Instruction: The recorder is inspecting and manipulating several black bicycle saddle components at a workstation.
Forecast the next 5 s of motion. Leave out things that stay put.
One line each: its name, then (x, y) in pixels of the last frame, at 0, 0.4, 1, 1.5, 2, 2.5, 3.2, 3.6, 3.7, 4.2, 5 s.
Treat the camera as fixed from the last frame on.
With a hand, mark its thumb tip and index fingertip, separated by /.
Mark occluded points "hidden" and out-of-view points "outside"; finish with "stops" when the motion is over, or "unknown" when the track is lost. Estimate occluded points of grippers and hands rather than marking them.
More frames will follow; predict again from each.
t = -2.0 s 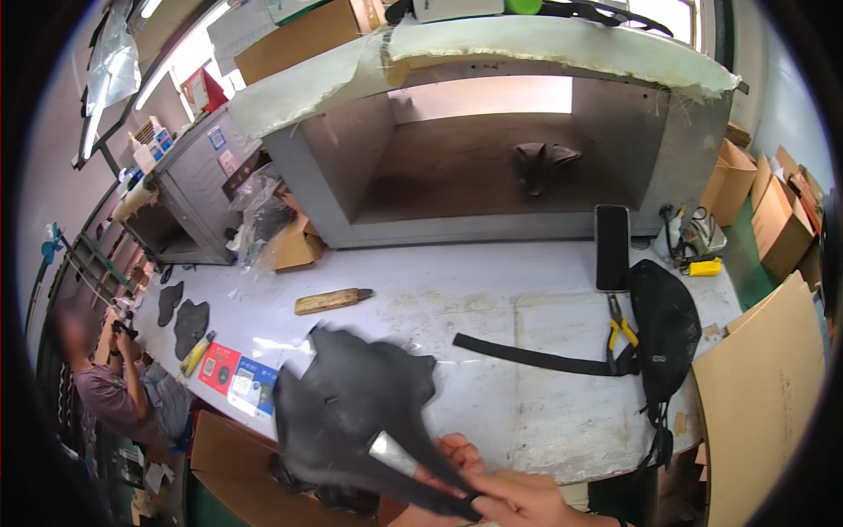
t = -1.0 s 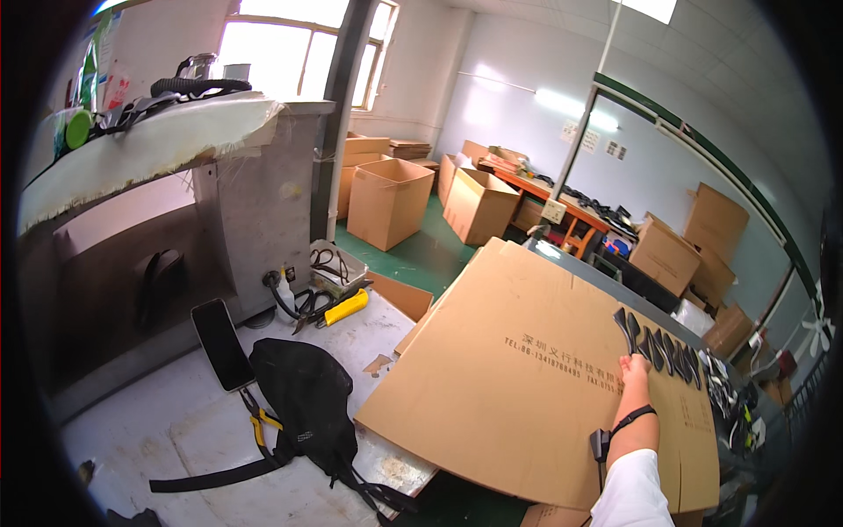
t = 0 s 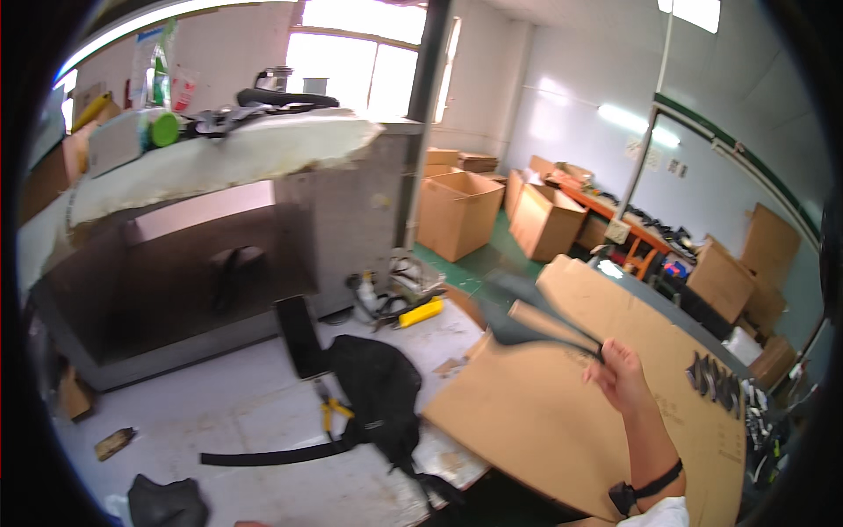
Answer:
black split foam saddle pad: (529, 319) outside outside outside outside outside outside hidden hidden hidden hidden
black saddle cover with white lettering: (167, 505) (167, 505) (160, 510) (159, 511) hidden outside outside outside outside outside outside
left hand: outside/(272, 524) (249, 526)/outside (202, 519)/(195, 514) (197, 518)/(194, 516) unknown
right hand: (611, 350)/(608, 363) (395, 521)/(396, 520) outside/(250, 513) (208, 505)/(222, 506) (214, 502)/(225, 504) outside outside (364, 523)/(378, 525) (362, 523)/(375, 524) (353, 525)/(368, 524) (321, 491)/(289, 496)

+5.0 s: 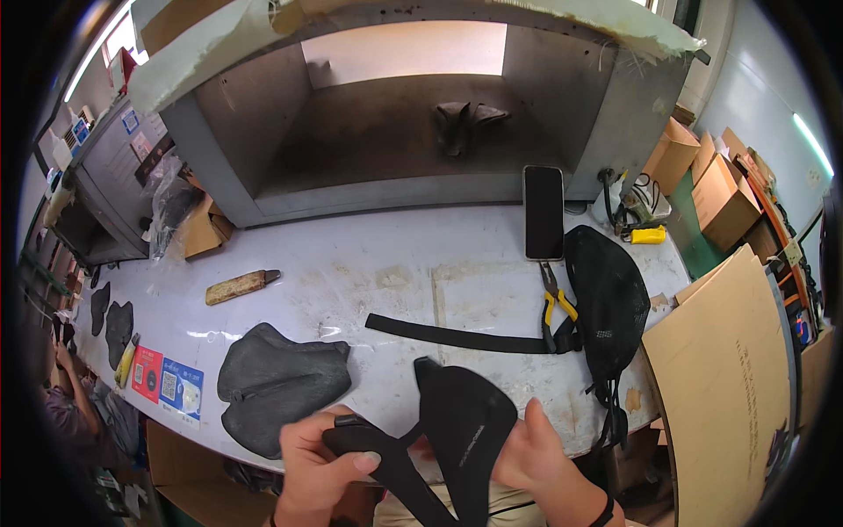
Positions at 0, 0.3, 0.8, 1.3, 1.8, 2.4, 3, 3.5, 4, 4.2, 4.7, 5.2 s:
black split foam saddle pad: hidden (538, 434) (523, 446) (510, 424) (556, 434) (605, 447) (611, 460) (596, 466) (584, 456) (579, 460) (578, 452) (558, 449)
black saddle cover with white lettering: (441, 455) (454, 503) (385, 509) (403, 465) (483, 469) (554, 486) (625, 492) (615, 468) (595, 459) (596, 459) (574, 478) (568, 468)
left hand: (360, 452)/(359, 439) outside (362, 508)/(359, 503) (329, 446)/(312, 446) (401, 473)/(407, 470) (468, 505)/(473, 505) (467, 510)/(473, 507) (466, 521)/(463, 518) (473, 516)/(497, 487) (462, 512)/(489, 490) (464, 520)/(488, 496) (465, 504)/(466, 451)
right hand: (546, 407)/(480, 401) (589, 453)/(496, 413) (530, 502)/(498, 439) (515, 459)/(550, 401) (509, 433)/(523, 388) (508, 508)/(508, 495) (496, 504)/(513, 495) (515, 508)/(513, 502) (516, 519)/(509, 511) (518, 520)/(512, 511) (521, 513)/(516, 504) (513, 510)/(512, 499)

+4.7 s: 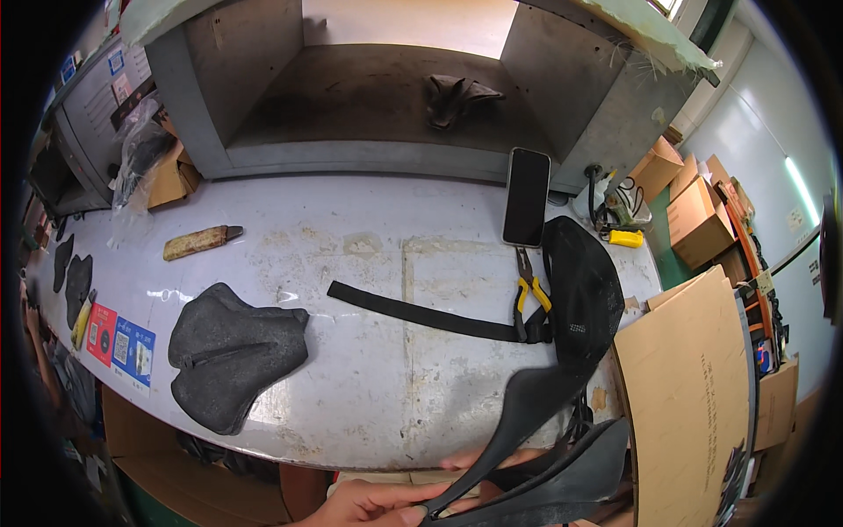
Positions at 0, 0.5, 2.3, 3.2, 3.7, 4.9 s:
black split foam saddle pad: (543, 445) (521, 442) (460, 469) (458, 501) (454, 519) hidden
black saddle cover with white lettering: (540, 472) (532, 462) (507, 505) hidden hidden (423, 457)
left hand: (427, 510)/(451, 486) (428, 494)/(430, 436) (428, 498)/(435, 437) (445, 524)/(481, 462) outside/(460, 495) (455, 516)/(372, 413)
right hand: (482, 505)/(477, 495) (474, 501)/(473, 490) (464, 485)/(476, 475) (474, 517)/(481, 498) outside/(483, 507) (465, 494)/(453, 485)

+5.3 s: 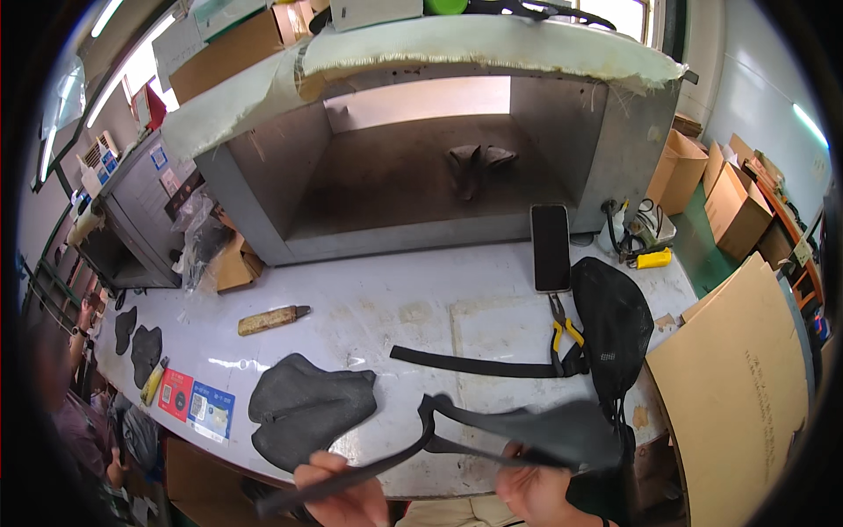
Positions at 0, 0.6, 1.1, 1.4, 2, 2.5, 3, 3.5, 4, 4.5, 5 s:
black split foam saddle pad: (543, 435) (473, 492) (492, 495) (500, 499) (498, 478) (496, 484) (506, 481) (495, 485) (500, 487) (487, 465) (496, 469)
black saddle cover with white lettering: (369, 468) (429, 504) hidden hidden hidden hidden hidden hidden hidden (482, 469) (496, 463)
left hand: (328, 502)/(364, 483) (439, 525)/(451, 461) (461, 507)/(479, 473) (464, 512)/(482, 485) (453, 511)/(473, 467) (457, 506)/(475, 471) (461, 522)/(480, 477) (457, 505)/(470, 471) (466, 518)/(480, 477) (457, 484)/(439, 443) (467, 496)/(454, 453)
right hand: (537, 447)/(530, 470) (476, 491)/(471, 488) (487, 483)/(486, 472) (490, 495)/(489, 480) (475, 497)/(473, 469) (468, 497)/(464, 490) (493, 506)/(489, 487) (464, 503)/(461, 480) (477, 506)/(459, 491) (479, 523)/(467, 478) (467, 490)/(479, 433)

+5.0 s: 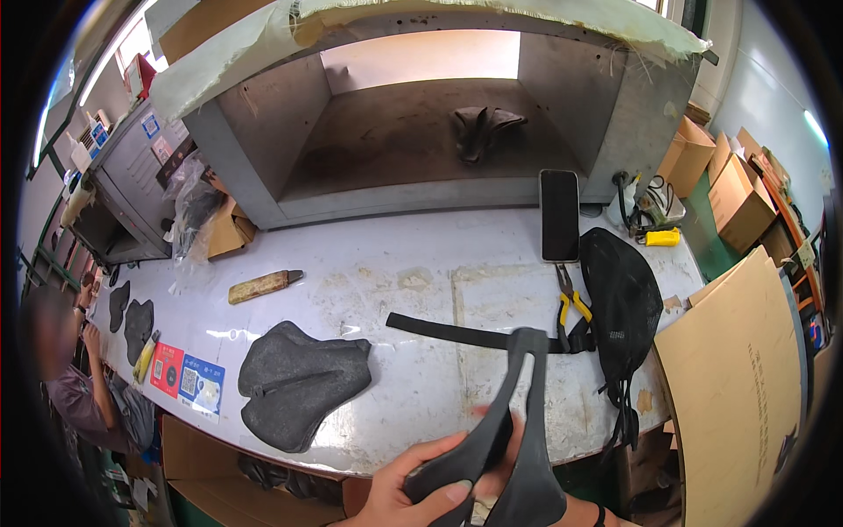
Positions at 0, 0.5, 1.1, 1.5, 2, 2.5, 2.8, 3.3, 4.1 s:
black split foam saddle pad: (498, 455) (467, 425) (446, 408) (440, 400) (438, 399) (462, 441) (471, 406) (363, 394) hidden
black saddle cover with white lettering: (498, 448) (465, 396) (441, 402) (433, 387) (430, 381) (461, 438) (443, 424) (408, 469) (393, 469)
left hand: (466, 485)/(453, 435) (448, 457)/(431, 406) (424, 450)/(385, 403) (425, 440)/(387, 396) (428, 432)/(396, 389) (446, 486)/(420, 419) (430, 465)/(396, 418) (435, 476)/(432, 424) (454, 486)/(443, 430)
right hand: (466, 478)/(479, 412) (473, 458)/(460, 476) (479, 473)/(477, 513) (486, 465)/(470, 509) outside/(455, 463) (538, 497)/(529, 480) (478, 516)/(478, 494) (442, 463)/(461, 459) (450, 455)/(452, 462)

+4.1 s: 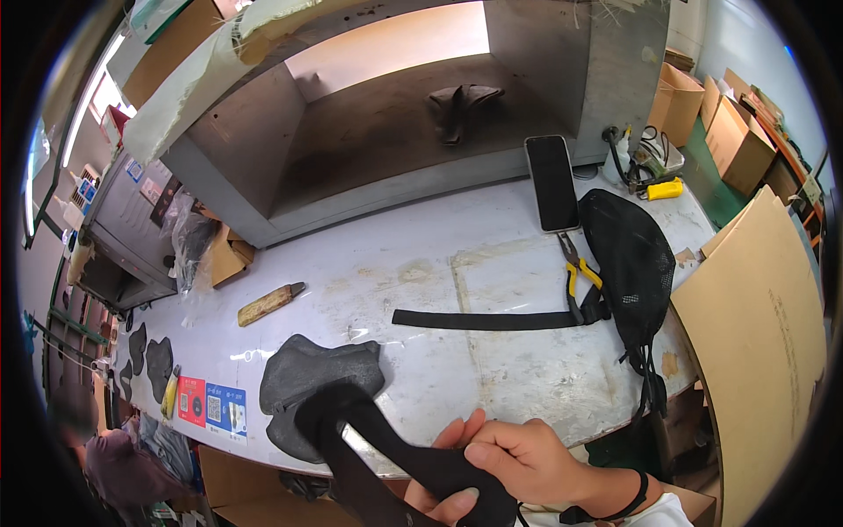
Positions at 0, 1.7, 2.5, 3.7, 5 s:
black saddle cover with white lettering: (411, 472) (494, 467) (415, 477) (439, 481) (448, 425)
left hand: (475, 483)/(460, 425) (459, 435)/(458, 397) (410, 434)/(473, 435) (462, 461)/(461, 406) (475, 503)/(500, 471)
right hand: (468, 451)/(473, 458) (506, 491)/(495, 475) (478, 454)/(504, 458) (496, 429)/(498, 441) (500, 488)/(502, 485)

